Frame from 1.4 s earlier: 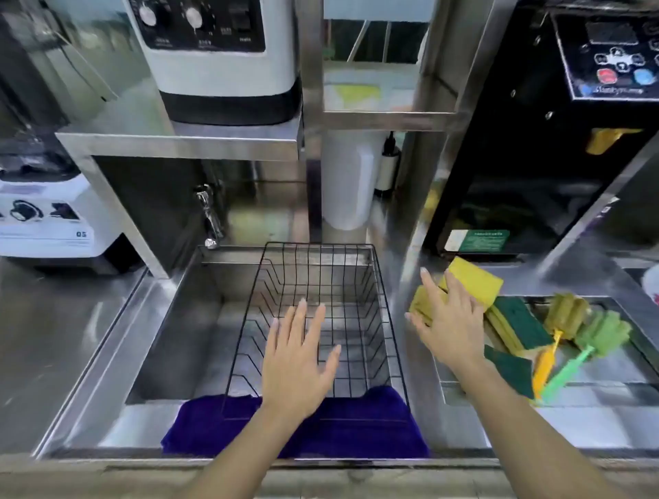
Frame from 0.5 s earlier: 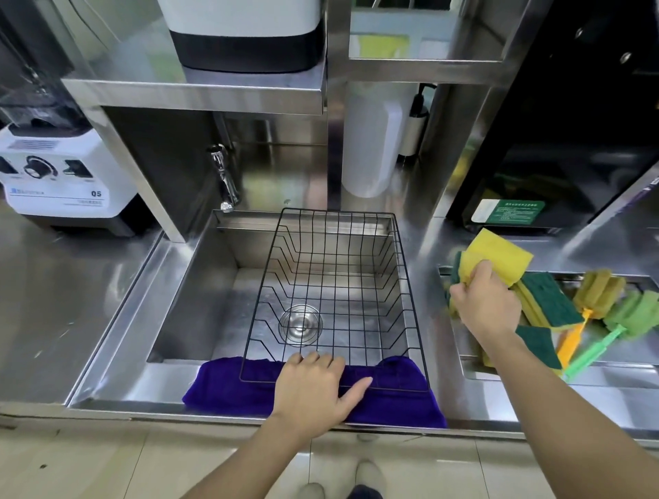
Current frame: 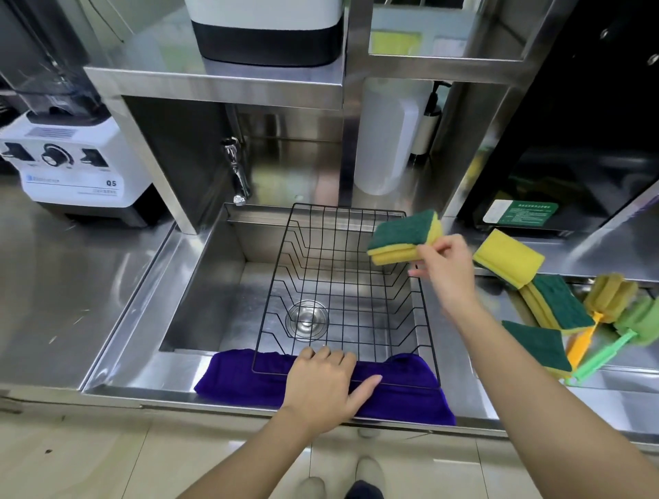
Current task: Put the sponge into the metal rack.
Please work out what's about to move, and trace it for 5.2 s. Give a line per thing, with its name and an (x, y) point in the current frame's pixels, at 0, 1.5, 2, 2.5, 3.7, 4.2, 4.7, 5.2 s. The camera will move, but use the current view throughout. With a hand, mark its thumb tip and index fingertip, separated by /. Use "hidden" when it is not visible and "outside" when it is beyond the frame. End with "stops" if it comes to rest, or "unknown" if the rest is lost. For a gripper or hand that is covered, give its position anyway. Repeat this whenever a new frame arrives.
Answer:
green and yellow sponge: (405, 238) (312, 333) stops
green and yellow sponge: (537, 348) (537, 348) (537, 348) (537, 348) (354, 263) (323, 285) (319, 297) (321, 296)
left hand: (374, 369)/(343, 371) (332, 388)/(326, 357) (400, 387)/(387, 350) (418, 392)/(396, 370) (340, 382)/(325, 356) (340, 379)/(325, 358) (340, 380)/(326, 357) (410, 397)/(399, 362)
right hand: (421, 247)/(430, 248) (325, 337)/(326, 327) (402, 293)/(399, 289) (525, 360)/(522, 311) (362, 264)/(380, 257) (334, 285)/(352, 275) (326, 296)/(341, 288) (405, 266)/(407, 263)

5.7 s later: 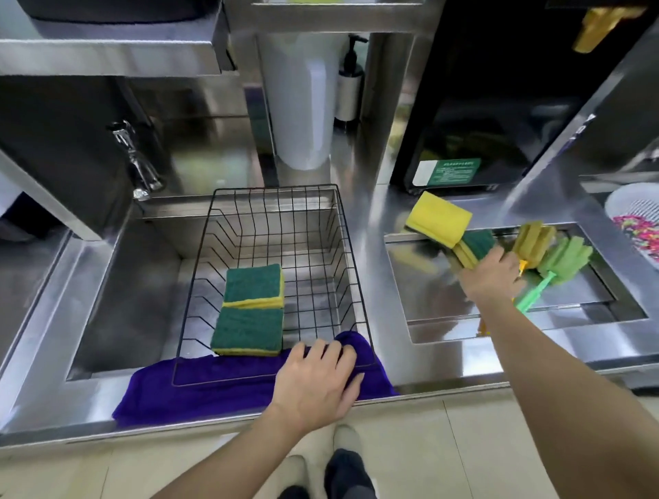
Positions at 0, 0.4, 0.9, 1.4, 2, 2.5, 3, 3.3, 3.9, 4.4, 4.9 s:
green and yellow sponge: (474, 248) (472, 263) (427, 218) (285, 226) (254, 249) (261, 251) (254, 253) stops
yellow and dark green sponge: (439, 219) (439, 219) (439, 219) (439, 219) (439, 219) (439, 219) (439, 219) (439, 219) (434, 219) (386, 199) (300, 224)
left hand: (356, 370)/(339, 351) (355, 368)/(339, 352) (327, 368)/(309, 344) (272, 368)/(254, 357) (274, 367)/(257, 360) (281, 369)/(262, 361) (303, 370)/(278, 355) (330, 371)/(307, 352) (328, 368)/(304, 363) (329, 367)/(305, 360) (318, 374)/(301, 349)
right hand: (455, 266)/(495, 252) (481, 295)/(497, 275) (411, 244)/(451, 217) (290, 252)/(308, 212) (280, 258)/(265, 227) (286, 257)/(278, 240) (329, 239)/(324, 234) (394, 222)/(394, 214) (425, 222)/(461, 213) (385, 219)/(413, 193) (298, 251)/(315, 225)

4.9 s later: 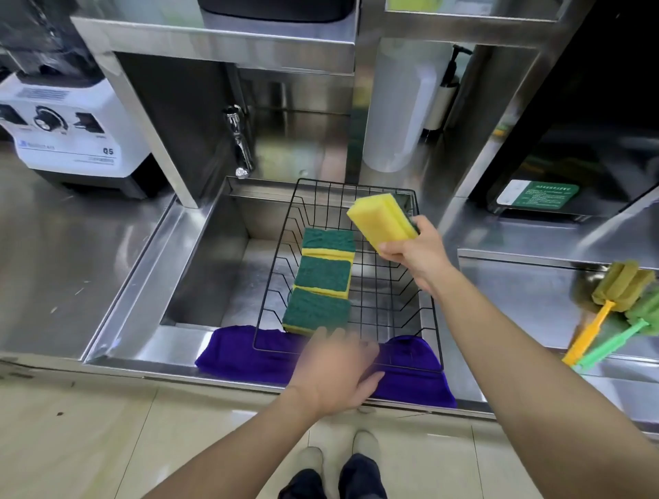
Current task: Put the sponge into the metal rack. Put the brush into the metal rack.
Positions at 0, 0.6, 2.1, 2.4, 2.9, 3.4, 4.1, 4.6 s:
yellow and dark green sponge: (383, 222) (362, 208) (329, 217) stops
yellow sponge brush with orange handle: (606, 307) (606, 307) (606, 307) (606, 307) (606, 307) (606, 307) (610, 306) (555, 221)
left hand: (380, 369)/(365, 342) (353, 355)/(332, 344) (344, 347)/(330, 350) (344, 347)/(331, 351) (342, 350)/(332, 351) (412, 377)/(391, 352) (439, 365)/(420, 341) (424, 364)/(410, 332)
right hand: (377, 248)/(396, 225) (353, 227)/(383, 218) (330, 230)/(340, 232) (333, 238)/(337, 237) (337, 248)/(341, 261) (430, 234)/(424, 233) (572, 331)/(590, 346) (513, 264)/(520, 275)

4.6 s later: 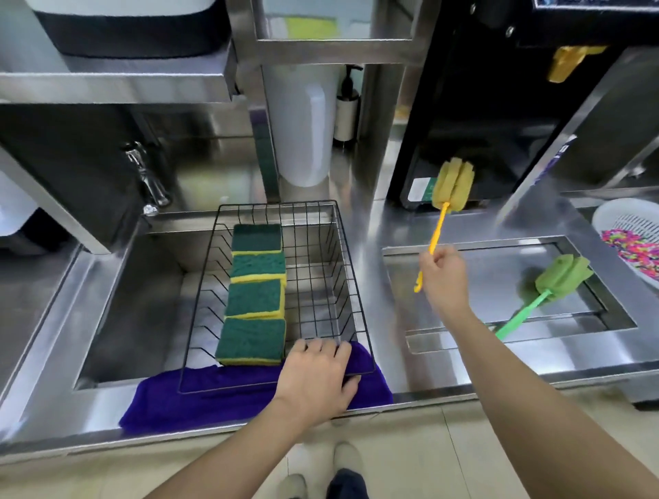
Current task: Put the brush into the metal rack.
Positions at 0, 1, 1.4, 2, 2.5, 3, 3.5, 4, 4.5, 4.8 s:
yellow sponge brush with orange handle: (444, 213) (297, 280) (298, 281) (298, 281) (298, 281) (298, 281) (298, 281) (298, 281) (298, 282) (305, 286)
green sponge brush: (546, 294) (546, 294) (546, 294) (543, 296) (544, 297) (446, 210) (314, 268) (319, 277) (321, 279) (324, 282)
left hand: (359, 368)/(345, 339) (312, 381)/(299, 370) (363, 380)/(347, 356) (382, 362)/(359, 346) (379, 359)/(362, 342) (361, 368)/(347, 347) (314, 386)/(301, 375) (322, 393)/(307, 373) (298, 271)/(283, 231) (321, 269)/(303, 219)
right hand: (424, 256)/(429, 265) (290, 315)/(304, 324) (360, 255)/(360, 261) (515, 314)/(530, 314) (513, 320)/(518, 317) (424, 250)/(432, 264) (309, 299)/(314, 316) (318, 316)/(321, 313) (315, 264)/(327, 217) (308, 272)/(317, 218)

